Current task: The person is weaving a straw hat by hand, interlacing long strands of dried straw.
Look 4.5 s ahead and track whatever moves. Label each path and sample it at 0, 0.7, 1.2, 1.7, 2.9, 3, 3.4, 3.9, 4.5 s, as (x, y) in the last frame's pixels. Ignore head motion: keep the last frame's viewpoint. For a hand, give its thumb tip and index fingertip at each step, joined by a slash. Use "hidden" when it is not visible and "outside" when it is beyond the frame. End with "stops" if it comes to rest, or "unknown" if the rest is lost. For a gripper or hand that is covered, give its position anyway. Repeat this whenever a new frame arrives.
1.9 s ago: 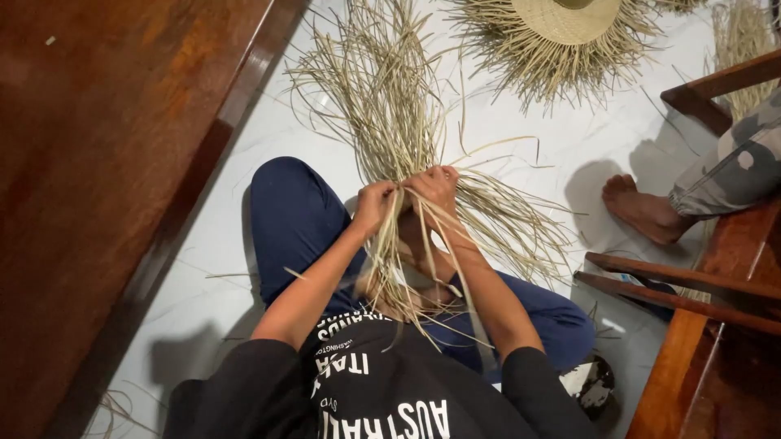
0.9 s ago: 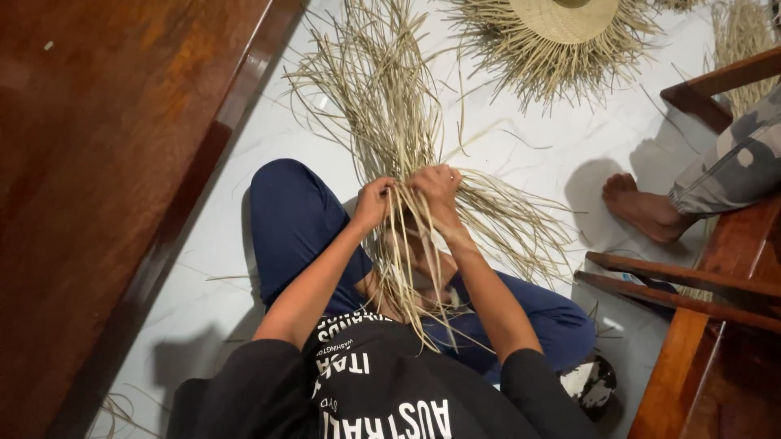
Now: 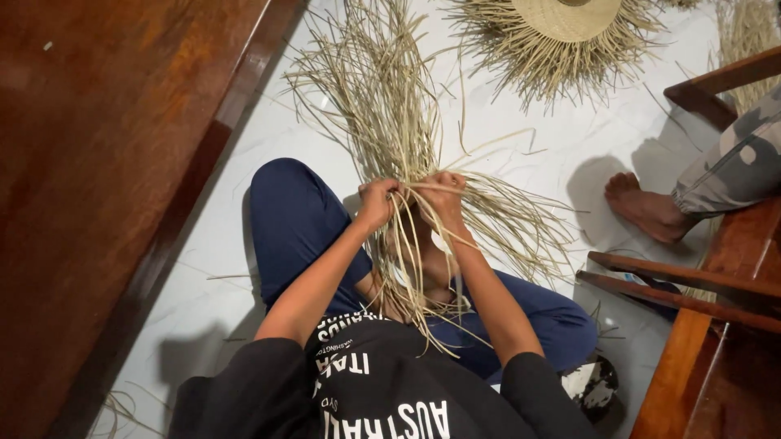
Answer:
left hand: (402, 188)/(401, 186) (404, 196)/(403, 187) (398, 189)/(397, 182) (386, 146)/(384, 157) (397, 184)/(388, 185) (398, 186)/(386, 187) (404, 187)/(391, 178) (405, 191)/(390, 187) (406, 193)/(379, 205)
right hand: (416, 189)/(418, 194) (414, 186)/(420, 188) (411, 194)/(424, 184) (404, 257)/(393, 239) (402, 182)/(400, 178) (405, 183)/(401, 179) (408, 188)/(406, 179) (410, 189)/(406, 183) (405, 201)/(412, 193)

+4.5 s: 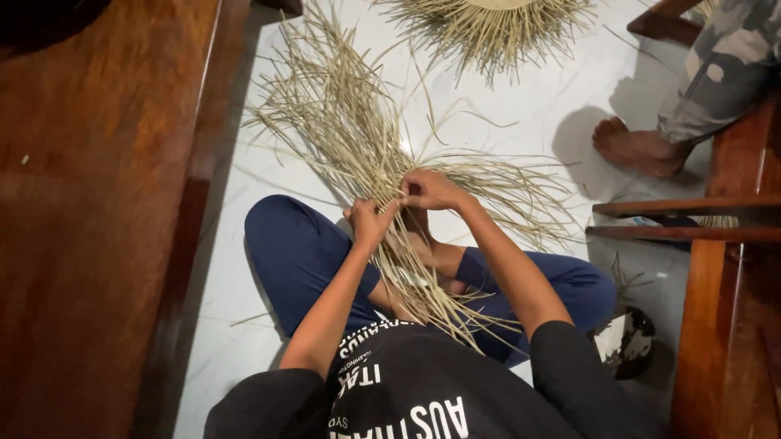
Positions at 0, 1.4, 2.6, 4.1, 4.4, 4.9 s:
left hand: (399, 198)/(377, 216) (369, 199)/(361, 199) (364, 202)/(364, 199) (369, 203)/(372, 198) stops
right hand: (403, 204)/(408, 194) (395, 195)/(391, 200) (383, 198)/(384, 202) (378, 194)/(387, 192) stops

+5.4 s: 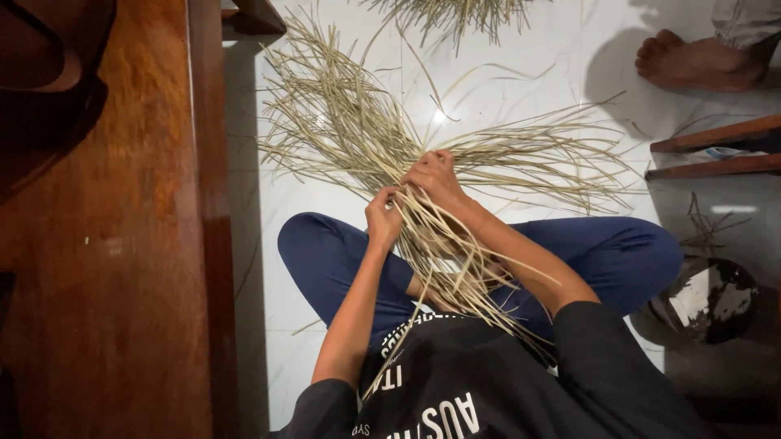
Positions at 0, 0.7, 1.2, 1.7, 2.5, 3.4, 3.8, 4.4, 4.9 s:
left hand: (400, 196)/(401, 190) (404, 192)/(401, 188) (407, 193)/(406, 185) (400, 191)/(404, 188) (400, 197)/(399, 188) (382, 181)/(389, 182) (283, 139)/(256, 154) (402, 199)/(399, 199) (400, 190)/(395, 195)
right hand: (400, 186)/(405, 182) (403, 183)/(409, 184) (406, 181)/(409, 178) (401, 181)/(411, 181) (414, 196)/(418, 193) (453, 282)/(460, 283) (488, 300)/(471, 288) (370, 161)/(372, 153) (403, 188)/(403, 184)

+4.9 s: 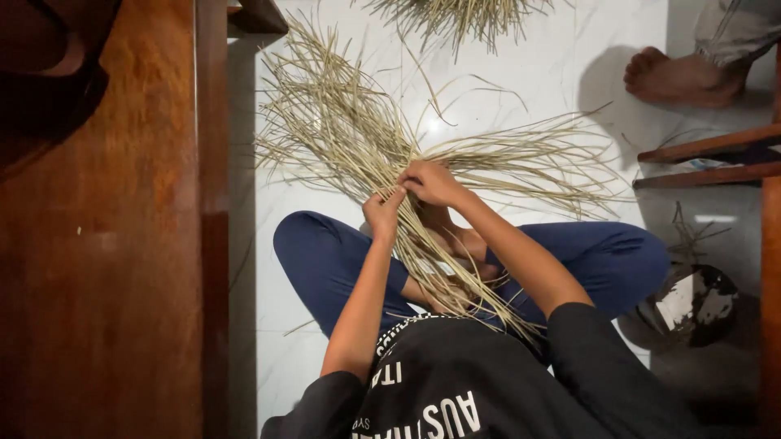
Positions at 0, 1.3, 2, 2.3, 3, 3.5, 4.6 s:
left hand: (402, 191)/(396, 196) (389, 196)/(382, 197) (389, 200)/(386, 197) (391, 200)/(390, 195) (394, 198)/(392, 196) (394, 194)/(397, 190) (401, 198)/(401, 194)
right hand: (405, 188)/(405, 185) (405, 193)/(407, 202) (424, 185)/(425, 189) (404, 190)/(400, 191) (391, 191)/(402, 185) (393, 176)/(404, 177) (402, 183)/(412, 180)

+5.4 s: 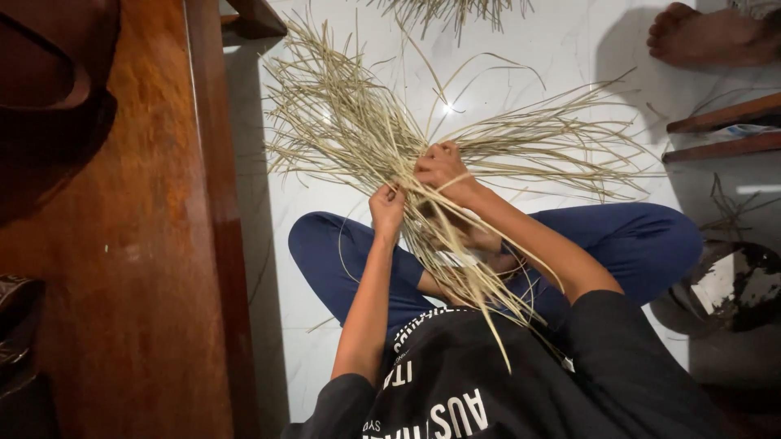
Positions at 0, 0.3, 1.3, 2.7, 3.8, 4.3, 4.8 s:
left hand: (401, 190)/(403, 186) (401, 192)/(404, 184) (403, 194)/(407, 184) (366, 140)/(359, 159) (407, 181)/(399, 196) (388, 197)/(388, 202) (383, 185)/(393, 186)
right hand: (408, 189)/(420, 182) (404, 182)/(420, 174) (413, 177)/(424, 177) (464, 284)/(459, 281) (411, 181)/(413, 175) (369, 268)/(349, 264) (387, 142)/(384, 144)

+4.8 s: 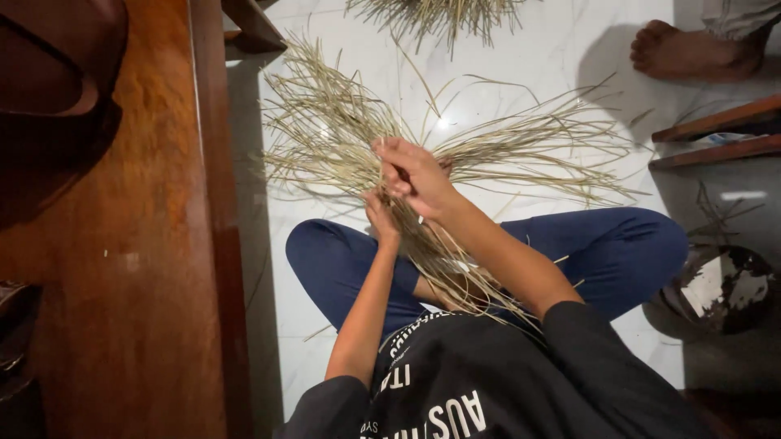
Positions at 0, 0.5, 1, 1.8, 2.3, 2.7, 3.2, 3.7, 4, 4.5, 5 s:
left hand: (377, 193)/(387, 194) (387, 183)/(395, 188) (393, 179)/(396, 189) (358, 171)/(391, 166) (387, 196)/(374, 192) (388, 197)/(382, 199) (388, 203)/(386, 200) (386, 203)/(388, 200) (385, 199)/(386, 196) (388, 198)/(386, 201) (387, 196)/(387, 192)
right hand: (380, 150)/(377, 152) (357, 246)/(358, 229) (395, 195)/(394, 203) (373, 325)/(322, 290) (421, 177)/(425, 181) (407, 190)/(407, 197) (413, 183)/(408, 181) (388, 199)/(396, 186) (391, 197)/(398, 193) (393, 188)/(397, 184) (390, 191)/(397, 187)

